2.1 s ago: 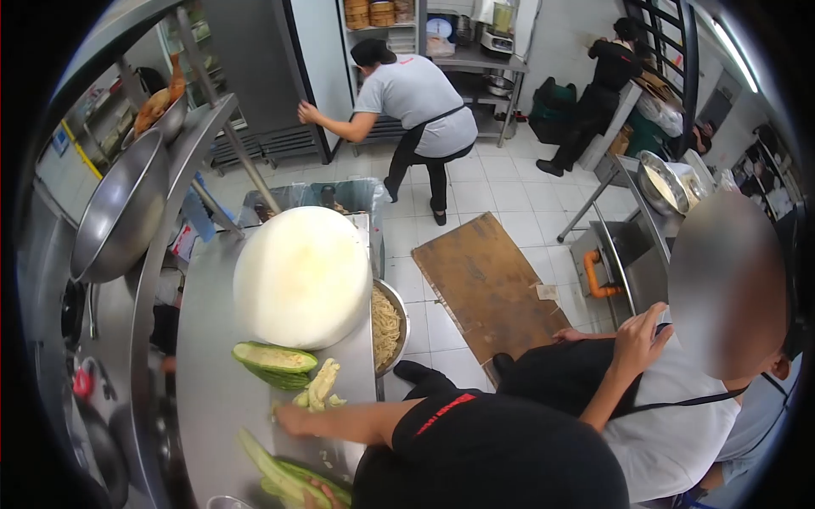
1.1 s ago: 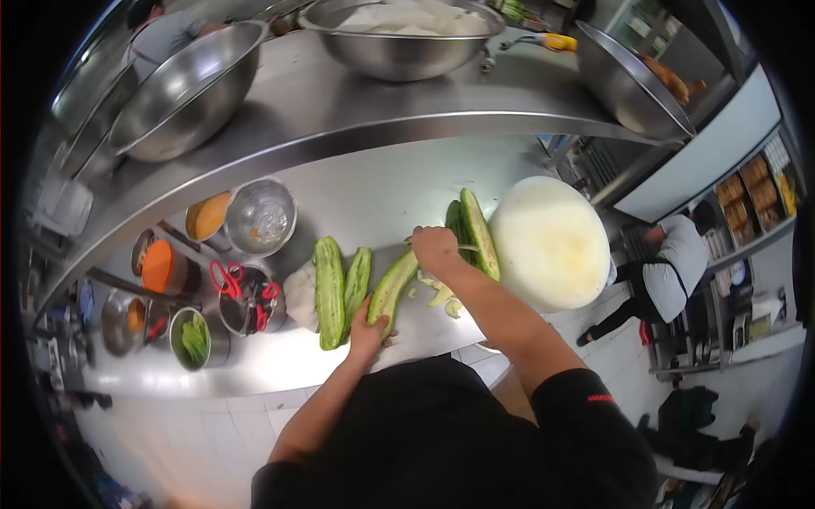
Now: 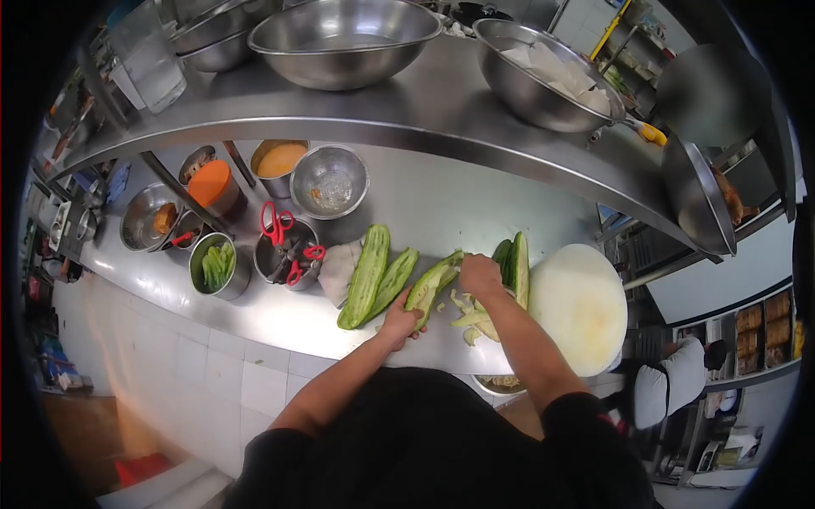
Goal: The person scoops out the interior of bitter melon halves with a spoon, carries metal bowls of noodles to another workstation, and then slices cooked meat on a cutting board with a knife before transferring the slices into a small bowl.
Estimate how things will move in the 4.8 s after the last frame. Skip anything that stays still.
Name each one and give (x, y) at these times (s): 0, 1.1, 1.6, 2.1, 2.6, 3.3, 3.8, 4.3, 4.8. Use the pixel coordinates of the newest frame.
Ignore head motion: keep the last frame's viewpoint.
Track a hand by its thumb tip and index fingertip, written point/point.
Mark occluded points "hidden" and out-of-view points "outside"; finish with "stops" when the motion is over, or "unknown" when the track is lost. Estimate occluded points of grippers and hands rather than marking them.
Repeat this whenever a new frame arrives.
metal spoon: (458, 260) hidden hidden hidden (471, 294) (459, 299) stops
bitter melon half: (429, 286) (446, 272) (445, 272) (455, 269) (447, 261) stops
steel colander bowl: (152, 218) (152, 218) (152, 218) (152, 218) (152, 218) (152, 218) (152, 218) (152, 216) (135, 267)
block of cooked meat: (164, 218) (164, 218) (164, 218) (164, 218) (164, 218) (164, 218) (164, 218) (160, 221) (144, 290)
left hand: (422, 314)/(412, 289) (418, 277)/(423, 278) (423, 283)/(425, 276) (432, 272)/(443, 272) (429, 267)/(432, 265) (304, 369)/(300, 342) (137, 247)/(138, 260) (135, 239)/(134, 235) (101, 283)/(101, 283)
right hand: (460, 279)/(461, 278) (428, 307)/(427, 295) (452, 293)/(454, 274) (436, 314)/(435, 307) (456, 317)/(468, 295) (436, 365)/(444, 344) (359, 370)/(362, 358) (331, 391)/(336, 382) (279, 376)/(278, 354)

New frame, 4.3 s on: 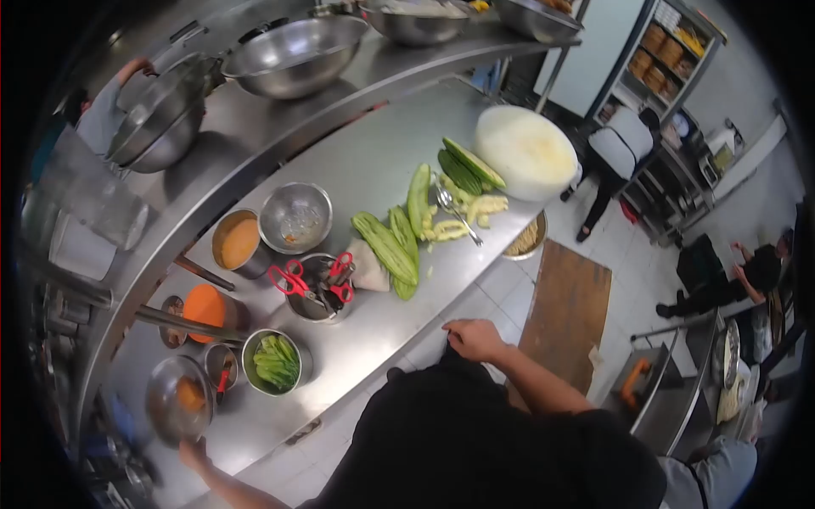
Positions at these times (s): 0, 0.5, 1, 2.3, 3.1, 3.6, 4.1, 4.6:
steel colander bowl: (180, 400) (223, 426) (481, 255) (176, 415) hidden hidden hidden hidden
block of cooked meat: (190, 396) (252, 435) (504, 271) (541, 143) stops
left hand: (186, 434)/(182, 433) (211, 477)/(209, 481) (437, 273)/(428, 272) (194, 439)/(201, 432) (471, 310)/(462, 314) (553, 255)/(548, 259) (553, 200)/(548, 191) (572, 199)/(563, 192)
right hand: (453, 337)/(447, 329) (440, 318)/(424, 302) (528, 276)/(502, 252) (483, 290)/(479, 272) (553, 342)/(552, 341) (568, 338)/(566, 345) (585, 283)/(586, 279) (599, 236)/(594, 235)

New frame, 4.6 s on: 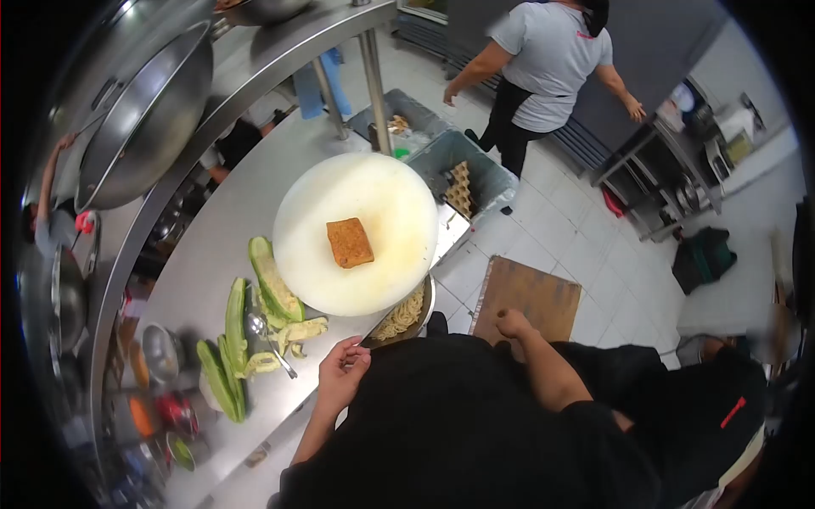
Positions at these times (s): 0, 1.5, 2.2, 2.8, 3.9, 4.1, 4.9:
steel bowl of noodles: (402, 313) (402, 314) (402, 315) (402, 308) (413, 339) (419, 364) (417, 406)
left hand: (367, 358)/(361, 340) (319, 415)/(314, 405) (313, 423)/(310, 410) (339, 457)/(333, 450) (435, 407)/(436, 406) (433, 419)/(448, 410) (464, 395)/(461, 401)
right hand: (500, 323)/(500, 316) (404, 321)/(404, 323) (415, 327)/(418, 322) (420, 328)/(419, 320) (438, 319)/(440, 315) (443, 333)/(439, 331) (386, 376)/(383, 381)

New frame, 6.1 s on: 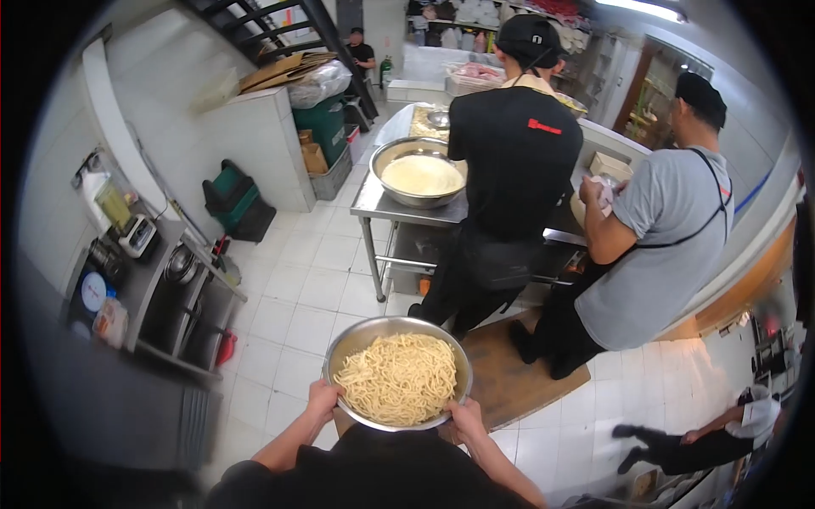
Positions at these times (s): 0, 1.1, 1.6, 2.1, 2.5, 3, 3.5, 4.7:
steel bowl of noodles: (397, 374) (395, 377) (394, 374) (401, 340) (422, 310) (428, 310) (430, 305) hidden
steel bowl of pale batter: (419, 173) (419, 173) (419, 173) (419, 173) (483, 397) (480, 404) (476, 404) (493, 390)
left hand: (343, 392)/(344, 384) (344, 405)/(343, 393) (339, 396)/(338, 383) (356, 342)/(360, 333) (380, 315)/(383, 308) (389, 322)/(392, 315) (390, 308)/(394, 305) (469, 458)/(471, 454)
right hand: (446, 404)/(443, 398) (449, 397)/(444, 390) (445, 395)/(441, 387) (416, 413)/(413, 411) (464, 437)/(460, 436) (466, 446)/(465, 443) (459, 444)/(457, 441) outside

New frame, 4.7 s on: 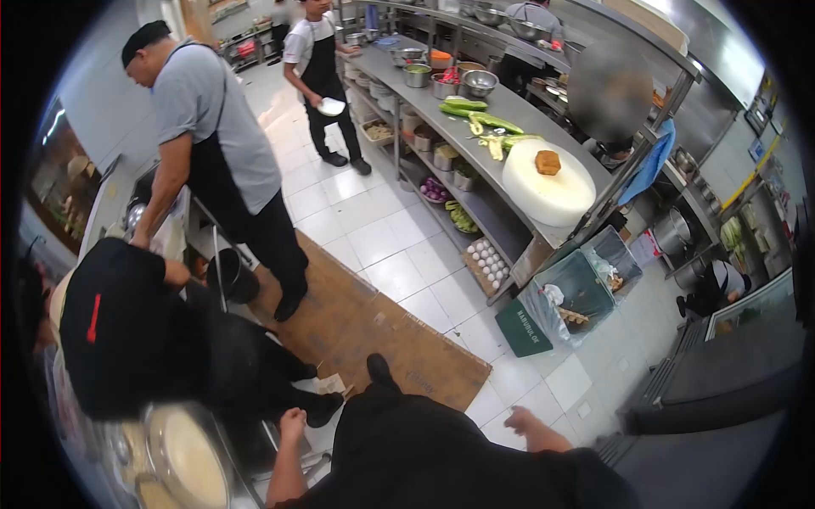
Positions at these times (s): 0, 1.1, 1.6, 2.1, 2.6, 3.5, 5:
large kitchen knife: hidden hidden hidden (618, 202) (632, 172) (570, 189) (556, 128)
left hand: (305, 413)/(303, 411) (376, 249)/(374, 251) (427, 219)/(425, 216) (490, 162)/(491, 160) (516, 147)/(521, 140) (539, 150)/(545, 140) (541, 148)/(547, 142)
right hand: (505, 423)/(511, 412) (588, 212)/(588, 222) (609, 202)/(607, 211) (617, 195)/(620, 204) (644, 170)/(645, 176) (566, 204)/(571, 207) (564, 128)/(564, 131)

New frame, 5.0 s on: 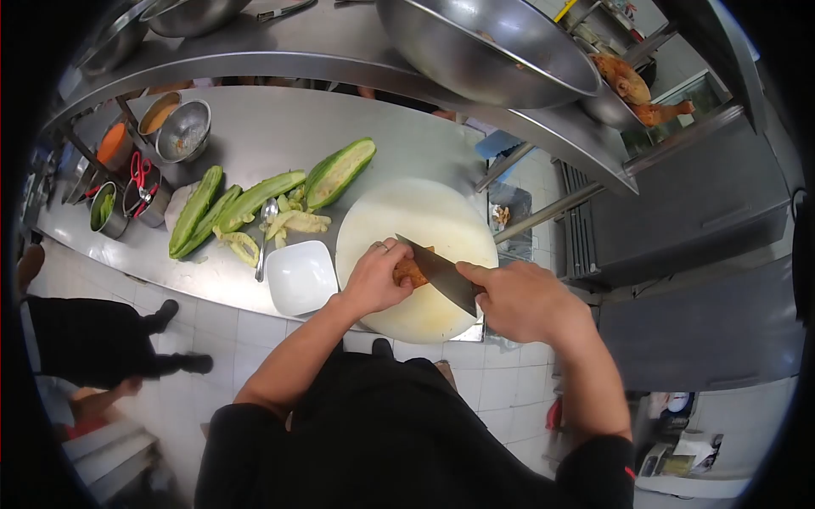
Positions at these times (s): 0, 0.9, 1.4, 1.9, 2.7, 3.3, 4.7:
large kitchen knife: (446, 279) (439, 281) (414, 258) (410, 273) (468, 275) (445, 264) (485, 276)
left hand: (406, 280)/(407, 257) (396, 279)/(397, 260) (399, 279)/(399, 261) (398, 279)/(399, 262) (425, 270)/(424, 252) (423, 271)/(422, 254) (423, 288)/(423, 234)
right hand: (476, 293)/(458, 263) (489, 329)/(472, 280) (462, 288)/(441, 254) (443, 333)/(437, 292) (510, 307)/(495, 271) (480, 290)/(465, 261) (493, 332)/(504, 292)

